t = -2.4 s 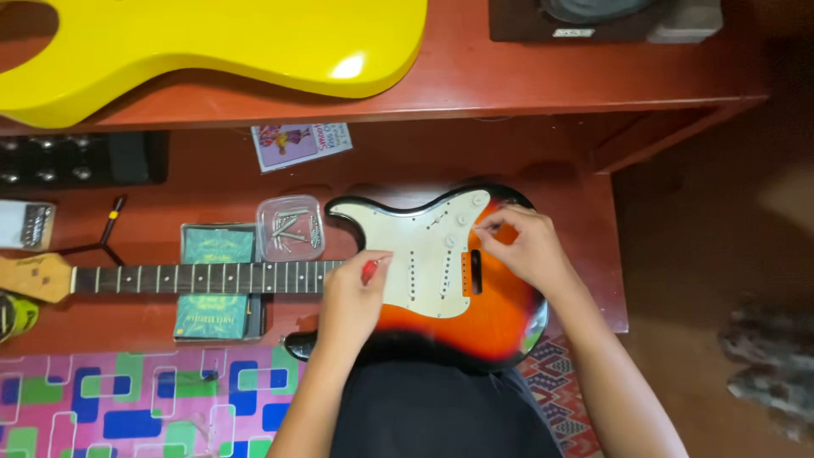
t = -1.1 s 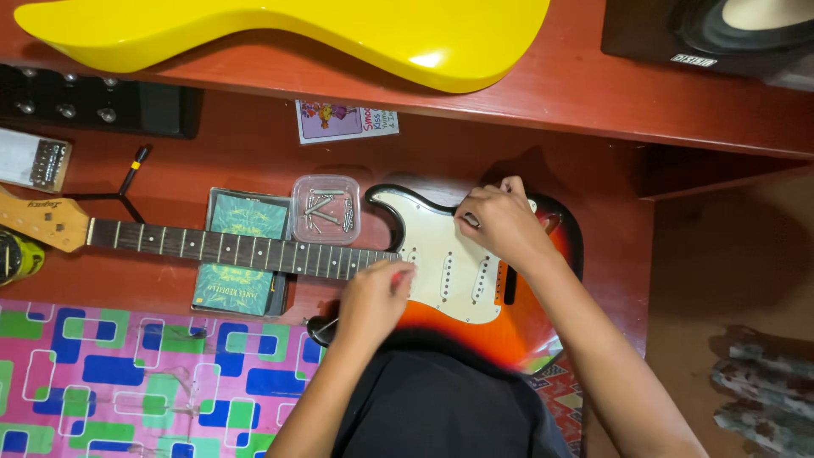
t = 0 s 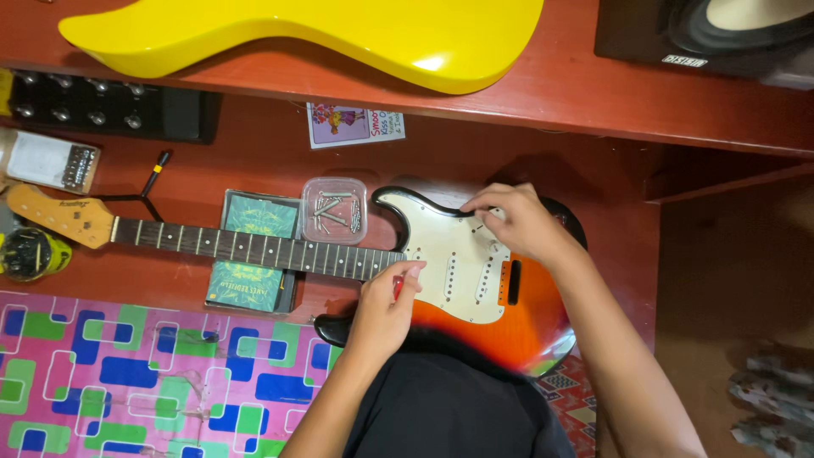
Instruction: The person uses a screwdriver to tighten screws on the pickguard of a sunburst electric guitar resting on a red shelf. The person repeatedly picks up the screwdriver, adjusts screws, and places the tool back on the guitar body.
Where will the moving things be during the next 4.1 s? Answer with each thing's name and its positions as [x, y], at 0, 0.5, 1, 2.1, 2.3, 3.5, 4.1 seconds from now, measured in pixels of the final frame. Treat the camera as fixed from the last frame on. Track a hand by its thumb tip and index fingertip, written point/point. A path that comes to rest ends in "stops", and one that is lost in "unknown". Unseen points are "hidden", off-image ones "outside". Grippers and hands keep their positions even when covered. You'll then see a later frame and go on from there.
red-handled screwdriver: [398, 285] [472, 298] [492, 317] [473, 304] [475, 303] [473, 304] [471, 311]
left hand: [412, 274]/[423, 269] [512, 295]/[509, 234] [442, 306]/[438, 302] [483, 312]/[484, 294] [479, 313]/[484, 305] [470, 306]/[482, 299] [467, 316]/[478, 311]
right hand: [478, 212]/[463, 210] [458, 318]/[462, 322] [480, 307]/[469, 312] [468, 308]/[462, 304] [476, 307]/[474, 301] [460, 299]/[467, 289] [465, 317]/[460, 306]

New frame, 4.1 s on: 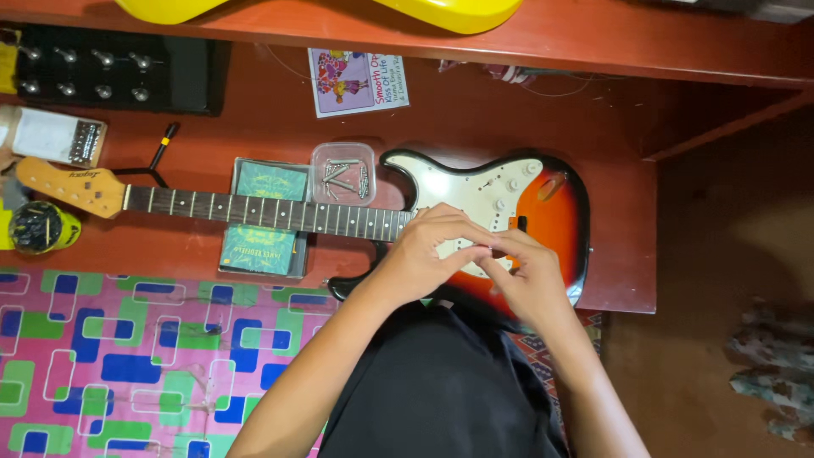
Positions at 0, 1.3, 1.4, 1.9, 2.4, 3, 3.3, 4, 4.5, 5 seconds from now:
red-handled screwdriver: [488, 251] [625, 237] [615, 246] [570, 256] [502, 266] [527, 222] [527, 164] [513, 159] [504, 159] [506, 155]
left hand: [486, 252]/[497, 245] [432, 260]/[450, 252] [428, 277]/[453, 258] [430, 274]/[449, 248] [396, 250]/[425, 217] [413, 223]/[427, 204] [441, 199]/[457, 185] [444, 197]/[462, 178] stops
right hand: [482, 260]/[476, 250] [633, 220]/[638, 238] [627, 229]/[631, 245] [580, 226]/[566, 236] [501, 275]/[492, 261] [521, 219]/[519, 230] [539, 152]/[524, 160] [519, 150]/[509, 157] [502, 151]/[499, 157] [502, 142]/[500, 154]

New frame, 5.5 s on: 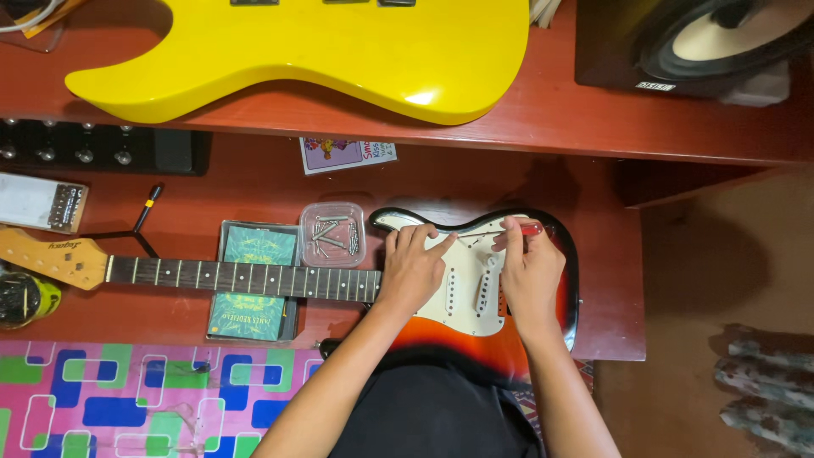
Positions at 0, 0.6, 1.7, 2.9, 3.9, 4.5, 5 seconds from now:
red-handled screwdriver: [504, 232] [505, 232] [493, 222] [492, 226] [483, 220] [472, 202] [286, 280]
left hand: [435, 259]/[453, 241] [434, 259]/[453, 241] [501, 233]/[503, 205] [492, 231]/[505, 215] [497, 232]/[495, 213] [466, 207]/[462, 161] [277, 281]/[294, 266]
right hand: [515, 219]/[505, 228] [517, 220]/[504, 230] [485, 220]/[489, 228] [489, 224]/[490, 227] [487, 225]/[488, 226] [549, 210]/[550, 186] [386, 265]/[386, 256]

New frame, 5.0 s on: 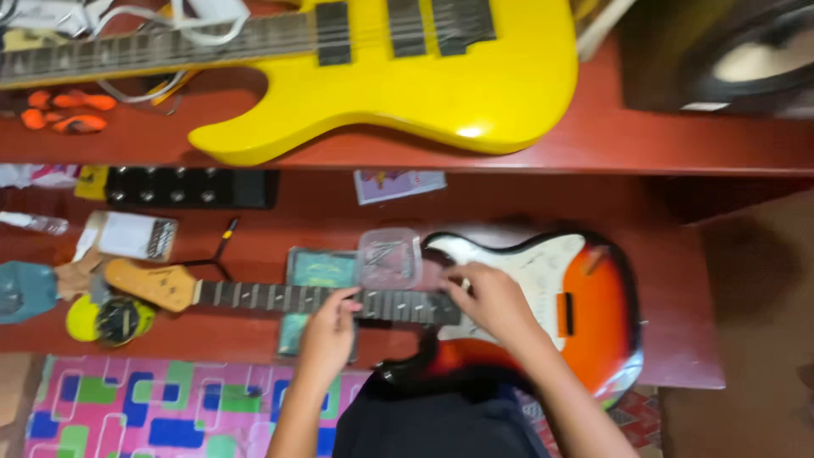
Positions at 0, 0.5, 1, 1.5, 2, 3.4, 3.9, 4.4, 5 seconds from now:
red-handled screwdriver: [352, 303] [313, 301] [303, 292] [319, 294] [367, 289] [503, 251] [503, 259] [465, 286] [503, 275]
small metal screw: hidden hidden hidden hidden [400, 283] [619, 237] [615, 240] [554, 248] [552, 248]
left hand: [344, 304]/[359, 290] [305, 294]/[324, 288] [297, 287]/[315, 284] [312, 288]/[332, 284] [389, 285]/[391, 283] [505, 253]/[512, 251] [505, 258]/[512, 253] [502, 276]/[517, 257] [507, 278]/[525, 261]
right hand: [446, 287]/[445, 279] [389, 261]/[390, 257] [399, 260]/[406, 256] [404, 265]/[405, 260] [399, 294]/[416, 287] [623, 240]/[641, 241] [615, 242]/[637, 246] [556, 258]/[569, 247] [555, 259]/[566, 241]

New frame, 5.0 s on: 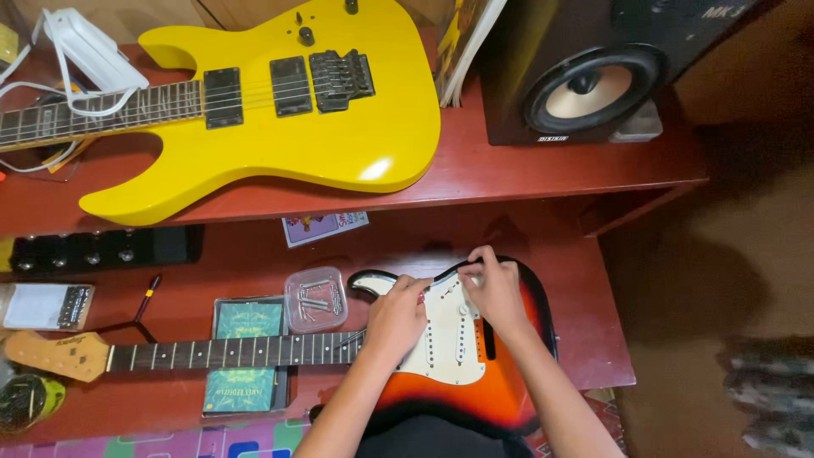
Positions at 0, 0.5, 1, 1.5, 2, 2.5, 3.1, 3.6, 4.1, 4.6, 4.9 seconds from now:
red-handled screwdriver: [413, 302] [415, 296] [503, 268] [497, 276] [495, 278] [486, 268] [482, 261] stops
left hand: [416, 304]/[433, 286] [424, 287]/[436, 275] [513, 275]/[509, 223] [454, 277]/[459, 274] [453, 276]/[458, 273] [453, 276]/[459, 273] [486, 276]/[492, 251] [484, 267]/[490, 248] [483, 263]/[489, 247] [490, 269]/[498, 246] [489, 261]/[493, 248]
right hand: [463, 281]/[470, 263] [470, 279]/[472, 259] [489, 275]/[480, 269] [506, 272]/[495, 276] [503, 273]/[492, 277] [488, 263]/[479, 266] [485, 271]/[479, 265] [487, 272]/[476, 258] [482, 271]/[479, 258] [484, 269]/[487, 261] [491, 274]/[489, 255]

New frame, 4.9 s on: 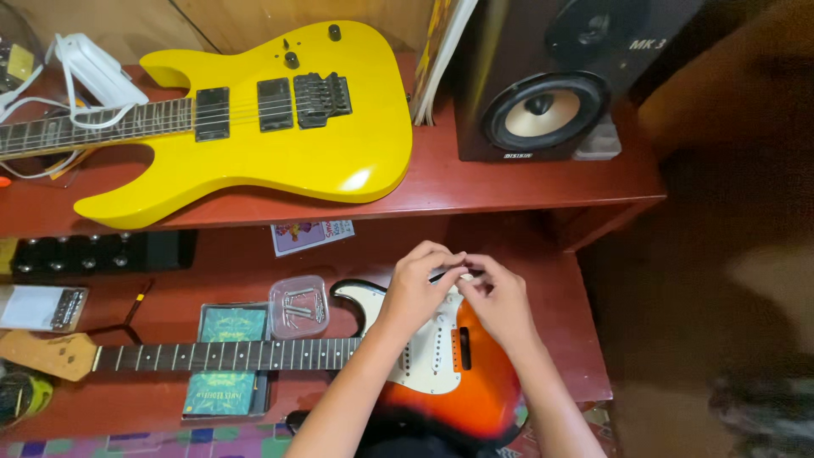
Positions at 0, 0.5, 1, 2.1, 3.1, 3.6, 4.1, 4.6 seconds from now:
red-handled screwdriver: [454, 266] [448, 275] [449, 274] [454, 273] [433, 343] [356, 385] [260, 399] [182, 449]
left hand: [461, 271]/[465, 258] [457, 280]/[464, 266] [462, 279]/[464, 264] [460, 279]/[464, 264] [429, 341]/[429, 310] [348, 372]/[345, 351] [252, 414]/[274, 396] outside/[187, 443]
right hand: [465, 285]/[464, 265] [460, 290]/[463, 277] [464, 293]/[469, 276] [458, 283]/[460, 271] [473, 363]/[457, 341] [378, 426]/[378, 428] [236, 457]/outside outside

